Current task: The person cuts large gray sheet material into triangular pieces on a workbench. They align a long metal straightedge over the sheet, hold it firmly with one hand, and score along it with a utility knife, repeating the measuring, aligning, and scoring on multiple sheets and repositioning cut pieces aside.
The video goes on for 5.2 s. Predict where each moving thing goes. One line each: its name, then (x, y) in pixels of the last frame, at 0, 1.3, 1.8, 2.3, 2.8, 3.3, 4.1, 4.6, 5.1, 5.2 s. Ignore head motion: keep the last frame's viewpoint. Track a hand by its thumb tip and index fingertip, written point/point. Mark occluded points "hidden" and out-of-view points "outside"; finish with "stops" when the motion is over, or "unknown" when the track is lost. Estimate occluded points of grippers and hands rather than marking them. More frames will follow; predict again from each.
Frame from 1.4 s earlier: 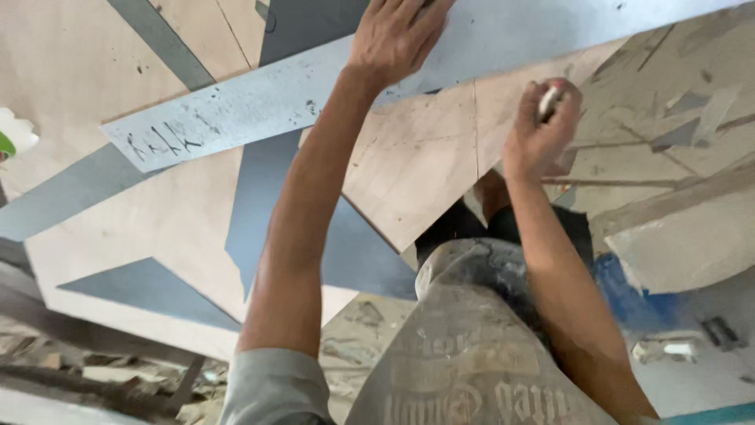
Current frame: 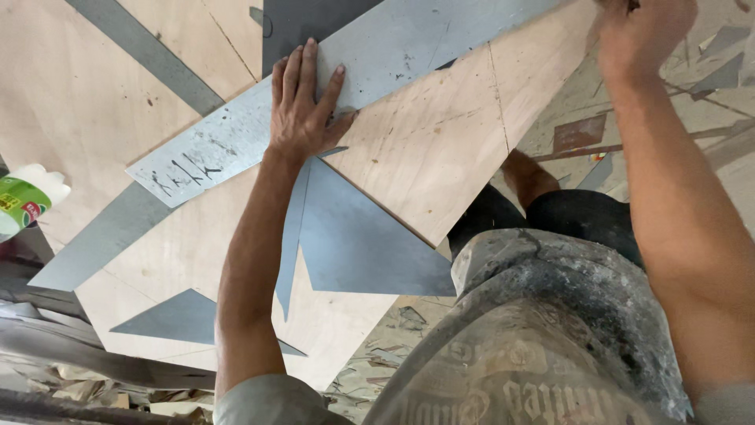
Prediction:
long metal straightedge: (407, 45) (504, 238) (504, 238) (504, 238) (504, 238) (464, 123) (474, 32) (465, 38) (456, 43) (468, 38)
red and white utility knife: hidden (530, 143) (568, 158) (606, 174) (564, 212) (499, 209) (434, 115) (444, 124) (446, 146) (442, 135)
gray triangular sheet piece: (360, 242) (364, 284) (362, 389) outside (230, 364) (256, 333) stops
left hand: (354, 113)/(341, 70) (393, 255)/(402, 250) (386, 377)/(384, 368) (289, 406)/(284, 402) (275, 306)/(256, 316) (454, 19)/outside (423, 61)/(449, 27) unknown
right hand: outside (510, 151)/(517, 147) (645, 187)/(645, 192) (578, 167)/(578, 165) (545, 183)/(541, 189) (504, 185)/(495, 188) (435, 99)/(431, 113) (424, 112)/(427, 125) (445, 132)/(429, 143) (446, 128)/(429, 146)

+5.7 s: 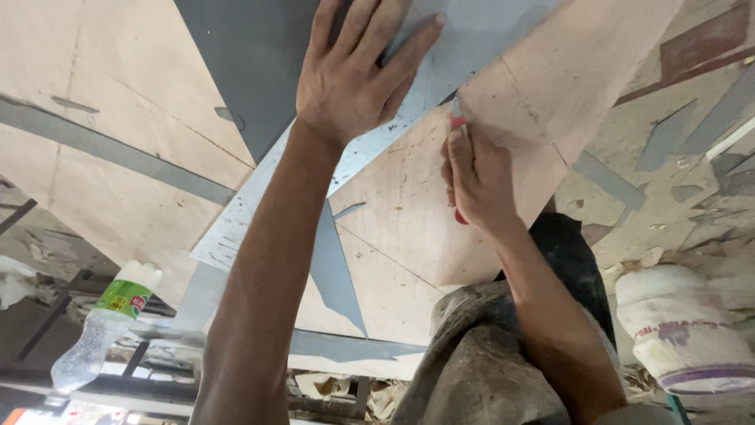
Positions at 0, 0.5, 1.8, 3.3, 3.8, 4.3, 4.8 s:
long metal straightedge: (454, 53) outside outside outside outside stops
red and white utility knife: (458, 148) (485, 165) outside outside outside outside outside
large gray sheet with narrow tail: (248, 53) (248, 53) (248, 53) (248, 53) outside outside outside
left hand: (399, 60)/(430, 29) (391, 27)/outside (339, 83)/(270, 8) outside (271, 21)/(188, 20) (496, 167)/(442, 164) (491, 301)/(494, 301)
right hand: (455, 136)/(447, 161) (484, 159)/(480, 161) outside outside outside outside outside

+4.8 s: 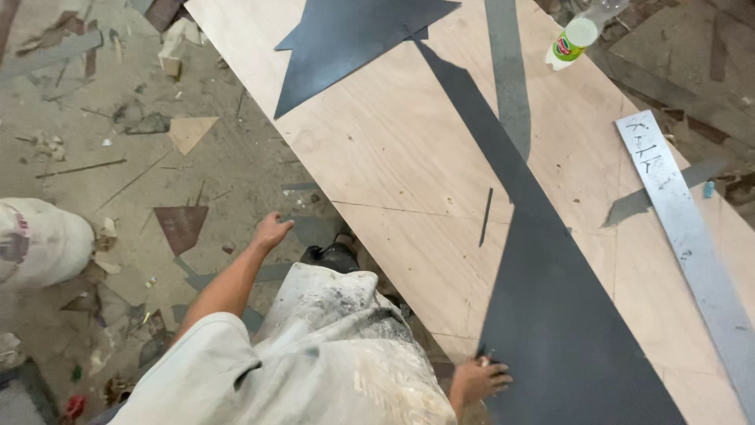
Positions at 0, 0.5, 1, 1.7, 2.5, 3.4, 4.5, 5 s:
red and white utility knife: (486, 364) (465, 357) hidden hidden outside (443, 400) (442, 422) (457, 413)
gray triangular sheet piece: (342, 41) (349, 48) (358, 46) (387, 125) (500, 337) (503, 323) (477, 351) (490, 343)
large gray sheet with narrow tail: (566, 354) (531, 330) (514, 235) (591, 403) (591, 403) (591, 403) (556, 381) (567, 378)
left hand: (298, 215)/(280, 205) (319, 117)/(285, 93) (314, 119)/(291, 99) (410, 208)/(405, 218) (406, 213)/(411, 207) (440, 263)/(436, 256) (468, 256)/(465, 256) (476, 245)/(464, 242)
right hand: (488, 350)/(516, 364) (469, 328)/(476, 340) (441, 245)/(443, 251) (402, 181)/(410, 192) outside (455, 373)/(447, 374) (446, 403)/(451, 412) (459, 392)/(471, 403)

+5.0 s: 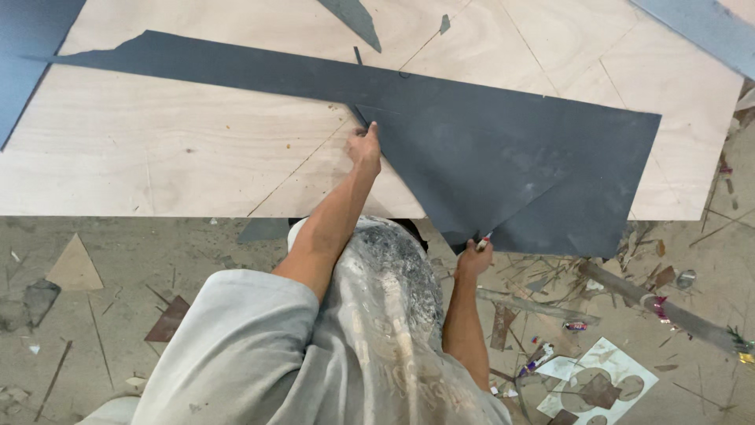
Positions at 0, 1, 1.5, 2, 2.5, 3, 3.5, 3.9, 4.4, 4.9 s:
red and white utility knife: (483, 244) (448, 252) (471, 261) (460, 241) (462, 241) (465, 239) (470, 236) (454, 225) (450, 229) (457, 229)
gray triangular sheet piece: (460, 171) (467, 166) (463, 165) (456, 149) (455, 154) (455, 153) (463, 145) (466, 127) (462, 120) (466, 126)
large gray sheet with narrow tail: (537, 159) (542, 161) (556, 160) (560, 171) (554, 179) (560, 174) (569, 151) (563, 125) (547, 109) (552, 115)
left hand: (376, 113)/(364, 121) (358, 99)/(347, 102) (364, 95)/(356, 98) (341, 107)/(330, 102) (340, 110)/(324, 106) (340, 114)/(325, 108) (333, 106)/(329, 96) (331, 85)/(322, 76) (325, 89)/(312, 82) (330, 93)/(322, 89)
right hand: (471, 230)/(485, 227) (458, 224)/(451, 229) (486, 227)/(486, 236) (478, 218)/(480, 222) (475, 222)/(477, 225) (478, 222)/(479, 225) (478, 217)/(476, 220) (472, 199)/(469, 202) (468, 200)/(463, 201) (464, 196)/(464, 206)

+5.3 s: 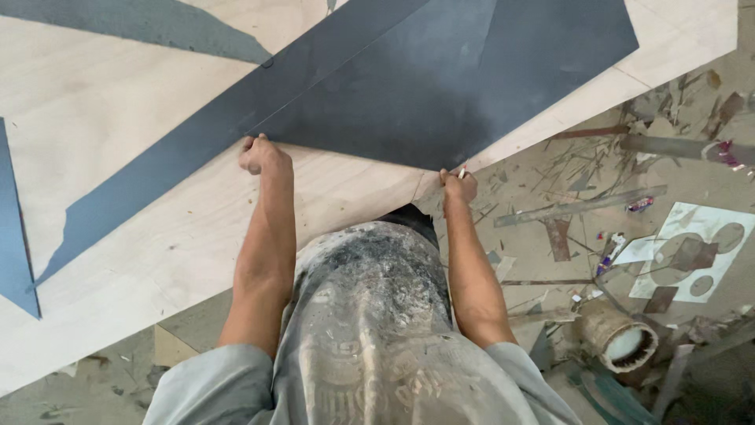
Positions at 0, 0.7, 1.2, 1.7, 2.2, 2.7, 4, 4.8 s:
red and white utility knife: (461, 175) (461, 170) (456, 170) (460, 159) (462, 161) (451, 168) (486, 5) (464, 100)
large gray sheet with narrow tail: (501, 53) (501, 37) (501, 14) (506, 113) stops
left hand: (256, 135)/(246, 132) (251, 134)/(245, 130) (253, 126)/(242, 122) (253, 131)/(244, 130) (255, 136)/(248, 132) (436, 99)/(455, 57) (438, 88)/(470, 11) (436, 81)/(467, 29)
right hand: (440, 160)/(449, 167) (455, 152)/(451, 161) (439, 162)/(451, 165) (442, 165)/(453, 166) (452, 163)/(452, 166) (434, 172)/(445, 174) (485, 7)/(482, 29) (458, 100)/(466, 114)

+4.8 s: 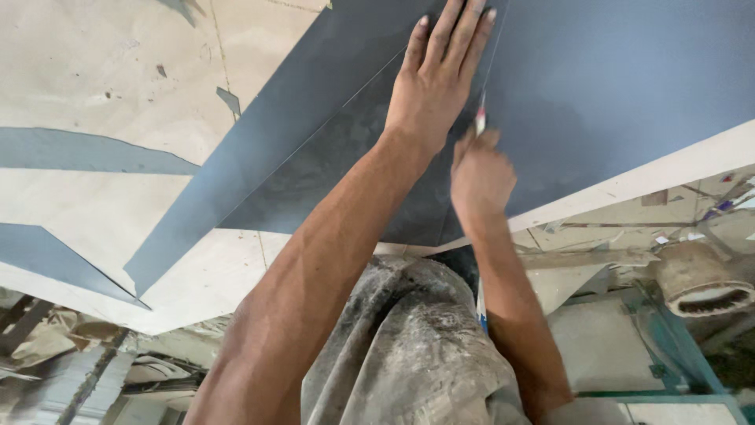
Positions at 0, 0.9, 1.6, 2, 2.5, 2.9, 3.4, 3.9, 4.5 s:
red and white utility knife: (480, 124) (508, 30) (473, 190) (494, 146) (497, 127) (475, 139) (438, 254) (474, 166) (441, 252)
gray triangular sheet piece: (360, 153) (367, 152) (365, 151) (361, 150) (355, 149) (349, 160) (348, 177) (343, 166) (339, 188)
right hand: (469, 128)/(482, 144) (494, 41)/(503, 61) (457, 184)/(470, 198) (468, 145)/(487, 158) (472, 130)/(492, 143) (464, 149)/(472, 157) (431, 248)/(444, 254) (467, 170)/(467, 182) (434, 252)/(448, 255)

